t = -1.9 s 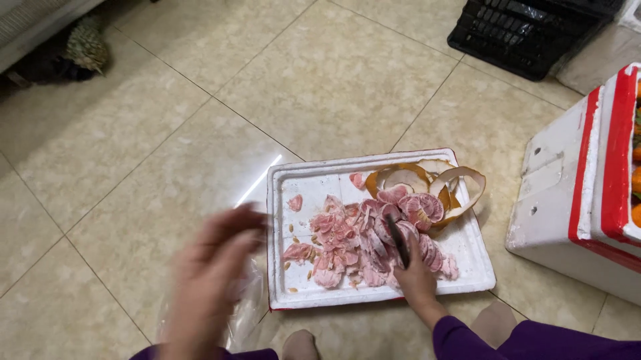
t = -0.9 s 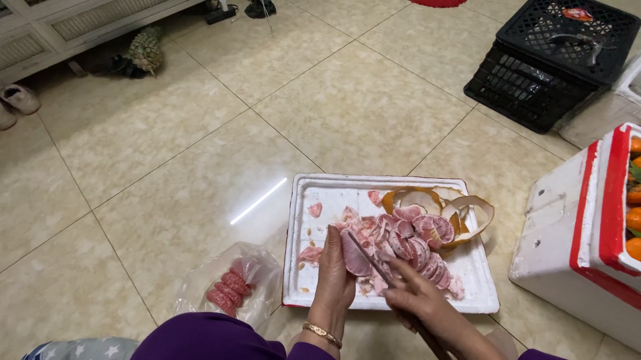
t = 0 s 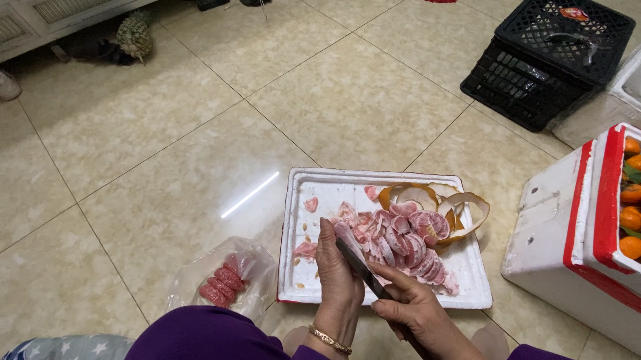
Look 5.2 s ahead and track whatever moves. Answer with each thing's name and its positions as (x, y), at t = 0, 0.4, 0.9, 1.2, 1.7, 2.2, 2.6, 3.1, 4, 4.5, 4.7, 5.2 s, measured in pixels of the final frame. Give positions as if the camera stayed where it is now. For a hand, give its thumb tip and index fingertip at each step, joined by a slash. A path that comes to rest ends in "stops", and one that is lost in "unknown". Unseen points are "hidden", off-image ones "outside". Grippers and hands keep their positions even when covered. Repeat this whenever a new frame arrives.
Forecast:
dark-bladed kitchen knife: (377, 288) (378, 286) (383, 283) (385, 278) (401, 269) (392, 278) (388, 270) (407, 256) (417, 264) (396, 259) (394, 258) (408, 255)
pink pomelo segment: (349, 243) (354, 243) (359, 241) (367, 244) (362, 253) (364, 261) (372, 269) (373, 264) (370, 263) stops
left hand: (323, 220)/(343, 224) (332, 219)/(338, 240) (345, 216)/(353, 214) (354, 214)/(362, 233) (354, 213)/(368, 232) (355, 214)/(364, 239) (363, 216)/(373, 228) (379, 226)/(375, 227) (376, 230)/(379, 225) (379, 228)/(381, 231) (374, 227)/(378, 231) (381, 233)/(376, 231)
right hand: (374, 304)/(366, 266) (372, 302)/(370, 268) (383, 307)/(386, 244) (383, 298)/(384, 240) (407, 292)/(402, 235) (392, 305)/(394, 243) (389, 293)/(387, 238) (415, 265)/(396, 235) (419, 273)/(392, 233) (396, 283)/(387, 231) (397, 282)/(388, 237) (407, 261)/(390, 235)

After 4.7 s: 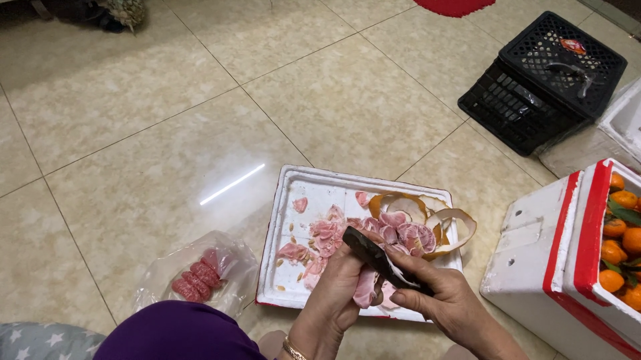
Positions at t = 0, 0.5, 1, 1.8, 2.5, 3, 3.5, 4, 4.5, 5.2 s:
dark-bladed kitchen knife: (396, 275) (411, 272) (422, 265) (422, 262) (371, 275) (366, 282) stops
pink pomelo segment: (366, 283) (368, 282) (367, 286) (382, 266) (336, 247) (326, 239) (331, 239) (333, 244) (333, 242) (338, 243)
left hand: (376, 239)/(379, 244) (382, 246)/(378, 244) (387, 254)/(387, 253) (404, 268)/(391, 261) (307, 216)/(339, 216) (294, 217)/(328, 213) (309, 224)/(333, 218) (298, 219)/(330, 222) (297, 219)/(328, 221) (301, 216)/(338, 223)
right hand: (394, 299)/(388, 250) (408, 279)/(391, 249) (432, 271)/(413, 248) (432, 266)/(418, 244) (357, 257)/(361, 243) (351, 245)/(354, 238) (343, 252)/(345, 255) (353, 254)/(354, 255) (349, 259)/(350, 257) (357, 262)/(352, 262)

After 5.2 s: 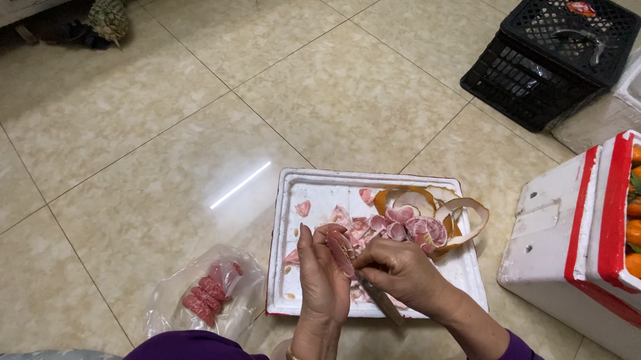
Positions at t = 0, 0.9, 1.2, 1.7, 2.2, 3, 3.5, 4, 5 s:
pink pomelo segment: (340, 253) (334, 253) (325, 251) (335, 254) (340, 255) (355, 241) (336, 246) (329, 246) (338, 234)
left hand: (300, 228)/(338, 232) (302, 240)/(320, 234) (290, 244)/(311, 235) (294, 244)/(321, 237) (296, 234)/(327, 234) (357, 230)/(362, 240) (324, 235)/(335, 222) (319, 240)/(302, 240) (326, 227)/(328, 230)
right hand: (362, 271)/(357, 271) (363, 259)/(360, 266) (373, 243)/(375, 243) (362, 265)/(361, 268) (367, 265)/(358, 261) (365, 248)/(373, 256) (365, 255)/(371, 267) (350, 266)/(358, 267) (367, 239)/(359, 221)

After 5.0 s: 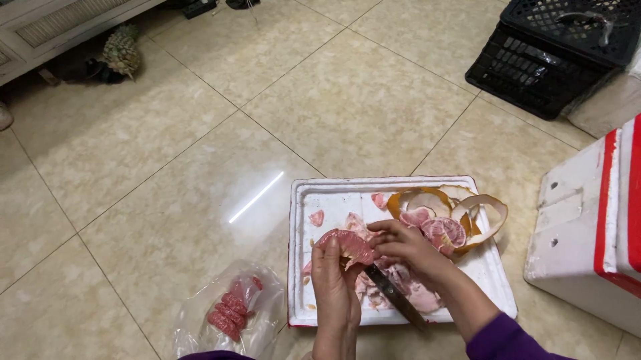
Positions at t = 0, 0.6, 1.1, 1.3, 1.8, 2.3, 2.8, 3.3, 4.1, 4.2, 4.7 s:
pink pomelo segment: (347, 245) (370, 244) (370, 253) (372, 253) (380, 257) (382, 257) (384, 256) (368, 253) (349, 265) (352, 263) (359, 260)
left hand: (335, 239)/(337, 242) (357, 247)/(350, 244) (360, 248)/(360, 248) (362, 249)/(358, 249) (371, 250)/(371, 238) (369, 253)/(374, 237) (377, 255)/(385, 240) (352, 248)/(354, 233) (313, 245)/(343, 227) (313, 248)/(341, 227) (341, 246)/(352, 227)
right hand: (377, 247)/(368, 230) (392, 249)/(393, 238) (383, 252)/(379, 247) (385, 252)/(380, 245) (392, 246)/(390, 223) (396, 242)/(389, 234) (394, 249)/(392, 246) (367, 280)/(375, 239) (387, 236)/(389, 245) (383, 244)/(383, 235) (368, 256)/(368, 250)

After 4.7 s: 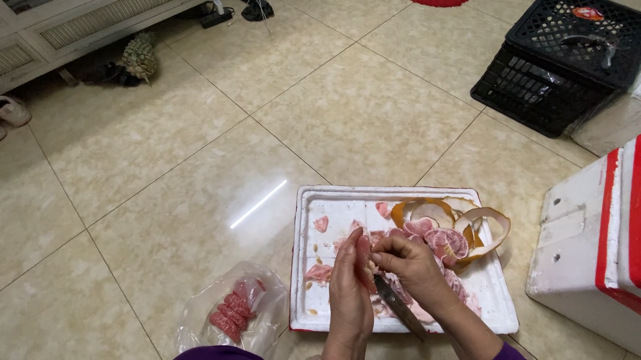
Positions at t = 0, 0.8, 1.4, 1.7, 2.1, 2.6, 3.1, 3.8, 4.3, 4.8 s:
pink pomelo segment: (365, 262) (371, 263) (367, 260) (370, 263) (363, 258) (360, 257) stops
left hand: (348, 246)/(359, 230) (363, 248)/(362, 234) (360, 246)/(358, 231) (362, 247)/(359, 232) (357, 245)/(353, 228) (356, 248)/(347, 229) (356, 249)/(346, 228) (356, 251)/(347, 232) (353, 254)/(343, 228) (354, 254)/(345, 227)
right hand: (373, 258)/(374, 253) (378, 256)/(378, 252) (370, 257)/(371, 255) (379, 258)/(379, 257) (370, 259)/(372, 257) (369, 261)/(373, 266) (381, 249)/(385, 257) (372, 260)/(379, 266) stops

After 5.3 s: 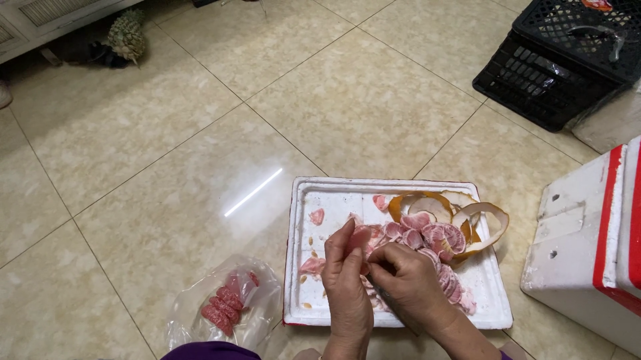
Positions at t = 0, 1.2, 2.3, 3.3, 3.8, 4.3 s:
dark-bladed kitchen knife: (391, 305) (391, 305) (391, 305) (382, 284) (397, 298) (393, 307)
pink pomelo segment: (360, 247) (356, 250) (353, 250) (345, 257) (348, 258) (351, 261)
left hand: (358, 252)/(352, 222) (350, 249)/(342, 221) (348, 250)/(341, 224) (326, 236)/(342, 226) (334, 234)/(341, 218) (333, 236)/(344, 229)
right hand: (372, 266)/(372, 268) (379, 266)/(380, 265) (386, 262)/(384, 260) (379, 289)/(386, 272) (385, 297)/(380, 263) (399, 328)/(389, 278)

